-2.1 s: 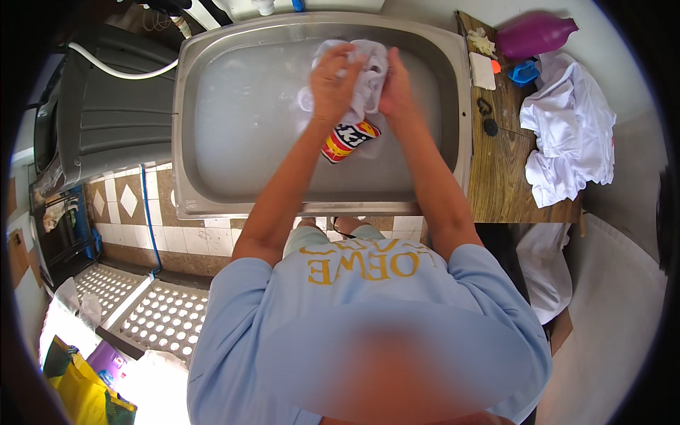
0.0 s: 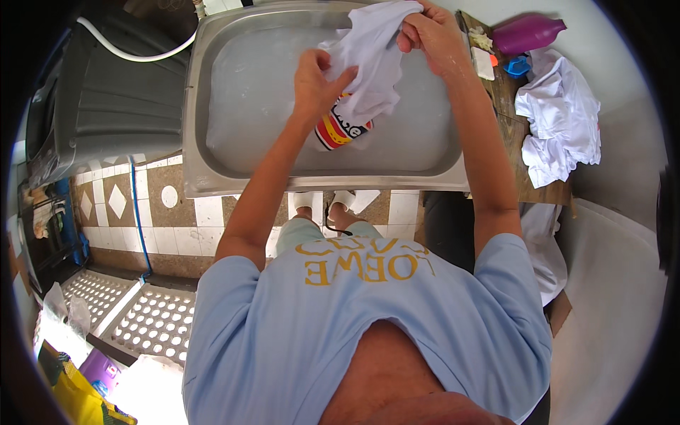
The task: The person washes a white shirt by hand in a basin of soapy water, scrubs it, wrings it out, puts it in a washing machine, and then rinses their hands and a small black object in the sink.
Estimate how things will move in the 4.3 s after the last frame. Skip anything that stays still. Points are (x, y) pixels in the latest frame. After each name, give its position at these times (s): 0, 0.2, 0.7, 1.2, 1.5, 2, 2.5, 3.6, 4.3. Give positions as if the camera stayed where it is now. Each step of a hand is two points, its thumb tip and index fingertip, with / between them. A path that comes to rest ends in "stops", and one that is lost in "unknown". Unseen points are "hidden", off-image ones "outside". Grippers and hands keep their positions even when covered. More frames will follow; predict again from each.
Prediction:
white T-shirt with red and yellow logo: (363, 74) (370, 71) (361, 83) (378, 68) (380, 81) (338, 85) (351, 83) (362, 88) (320, 93)
small round black scrubber: (493, 112) (493, 112) (493, 112) (493, 112) (493, 112) (493, 112) (493, 112) (493, 112) (333, 58)
left hand: (343, 60)/(335, 50) (336, 56)/(335, 55) (329, 46)/(329, 53) (393, 99)/(386, 83) (349, 62)/(355, 57) (343, 72)/(327, 68) (430, 93)/(416, 87) (378, 73)/(360, 69) (375, 121)/(378, 103)
right hand: (397, 20)/(392, 22) (432, 13)/(427, 16) (427, 50)/(426, 44) (455, 16)/(447, 8) (471, 53)/(454, 40) (364, 65)/(380, 53) (388, 41)/(371, 48) (439, 83)/(448, 73) (338, 69)/(329, 60)

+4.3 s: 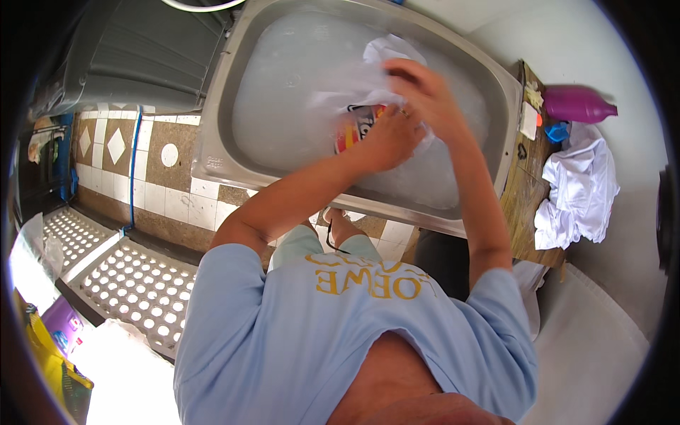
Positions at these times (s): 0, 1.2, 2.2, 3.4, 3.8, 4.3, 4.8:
white T-shirt with red and yellow logo: (367, 101) (392, 117) (402, 110) (399, 125) stops
small round black scrubber: (399, 73) (349, 100) hidden (331, 71) hidden hidden hidden
left hand: (413, 147)/(423, 131) (421, 166)/(430, 157) (430, 174)/(440, 162) (361, 148)/(358, 117) (370, 159)/(367, 134) (366, 158)/(365, 134) (369, 163)/(370, 138)
right hand: (399, 86)/(392, 72) (346, 106)/(341, 93) (336, 100)/(334, 98) (341, 75)/(341, 58) (334, 96)/(326, 86) (318, 89)/(314, 85) (331, 91)/(317, 83)

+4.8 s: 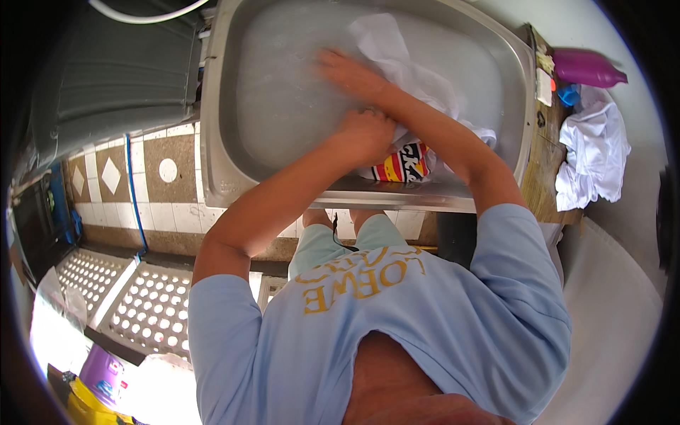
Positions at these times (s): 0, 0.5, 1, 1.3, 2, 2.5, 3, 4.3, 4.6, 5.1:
white T-shirt with red and yellow logo: (412, 106) (410, 106) (416, 112) (415, 126) (409, 125) (402, 106) (399, 97) (400, 98) (383, 96) (437, 90)
left hand: (390, 149)/(385, 121) (392, 160)/(390, 133) (388, 155)/(385, 131) (378, 122)/(373, 114) (373, 77)/(356, 74) (319, 29)/(322, 30) (314, 22)/(306, 22) (347, 41)/(339, 37) (350, 63)/(337, 55) (381, 56)/(374, 53)
right hand: (331, 77)/(314, 71) (345, 88)/(332, 84) (335, 81)/(325, 80) (415, 60)/(413, 51) (456, 83)/(452, 83) (469, 76)/(463, 72) (459, 72)/(455, 72) (455, 70)/(454, 60) (421, 107)/(426, 82) (513, 74)/(505, 64)

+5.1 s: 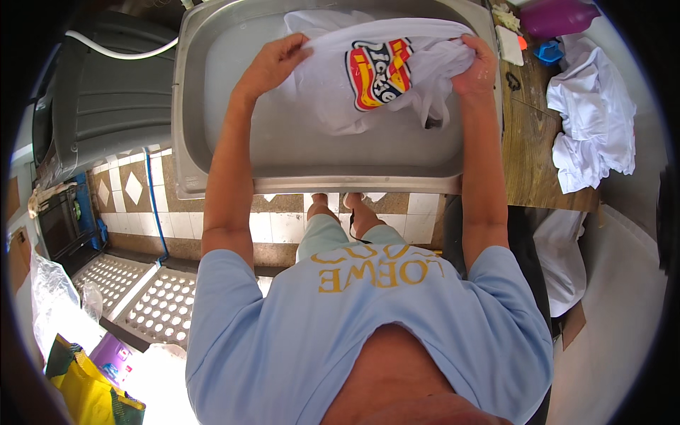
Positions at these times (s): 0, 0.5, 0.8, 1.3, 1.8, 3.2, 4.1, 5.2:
white T-shirt with red and yellow logo: (377, 72) (379, 59) (367, 61) (348, 52) (360, 55) (363, 56) (313, 31) (372, 43)
left hand: (310, 53)/(307, 52) (307, 27)/(296, 14) (293, 54)/(285, 50) outside (315, 80)/(319, 72) outside outside (211, 29)/(225, 31)
right hand: (465, 38)/(454, 30) (449, 31)/(453, 20) (336, 119)/(342, 104) (427, 29)/(415, 30) (365, 100)/(372, 89) (386, 87)/(394, 84) outside/(419, 4) outside

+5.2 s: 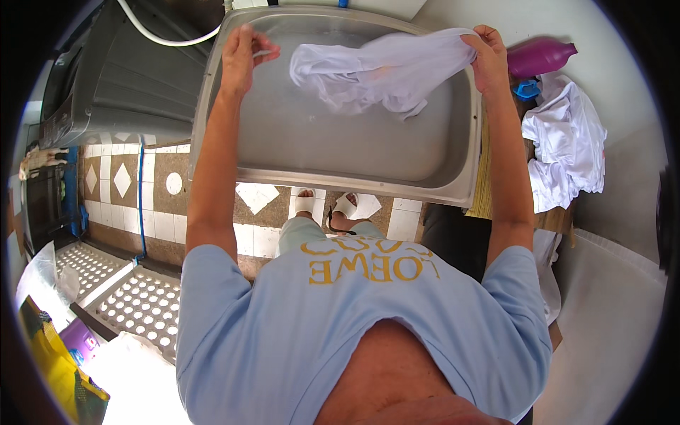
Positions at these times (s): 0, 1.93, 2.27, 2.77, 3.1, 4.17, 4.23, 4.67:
white T-shirt with red and yellow logo: (380, 72) (402, 60) (380, 90) (391, 59) (352, 88) (337, 109) (337, 108) (336, 97)
left hand: (254, 32)/(263, 37) outside (364, 56)/(358, 58) (308, 12)/(318, 14) (290, 95)/(295, 87) (302, 62)/(289, 60) (312, 58)/(299, 55) (271, 58)/(278, 37)
right hand: (465, 32)/(471, 29) (557, 47)/(534, 13) (443, 60)/(428, 57) (512, 53)/(501, 43) (435, 121)/(437, 119) (373, 78)/(366, 74) (375, 78)/(368, 70) (397, 75)/(393, 74)

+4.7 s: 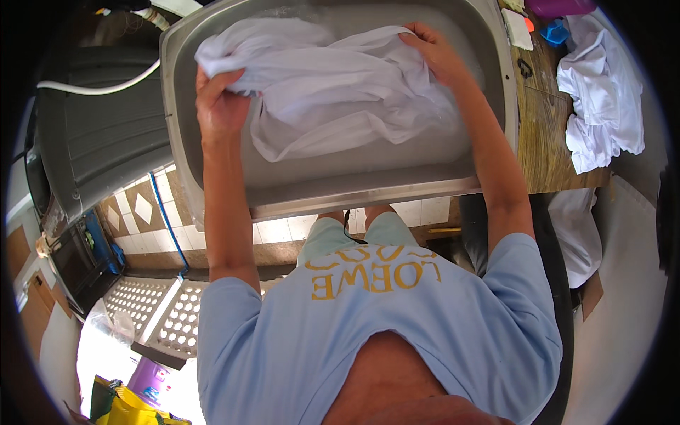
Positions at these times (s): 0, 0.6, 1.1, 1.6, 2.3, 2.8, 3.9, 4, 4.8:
white T-shirt with red and yellow logo: (331, 85) (316, 89) (324, 79) (328, 65) (342, 59) (304, 58) (295, 52) (299, 52) (331, 86)
left hand: (232, 70)/(230, 40) (117, 141)/(117, 104) (155, 85)/(150, 73) (199, 53)/(187, 38) (218, 40)/(225, 26) (321, 58)/(310, 33) (196, 40)/(211, 33) (212, 58)/(224, 50) (442, 158)/(437, 133)
right hand: (401, 36)/(395, 35) (454, 26)/(438, 25) (480, 27)/(441, 22) (481, 34)/(413, 26) (506, 41)/(468, 24) outside outside outside (300, 17)/(284, 9)

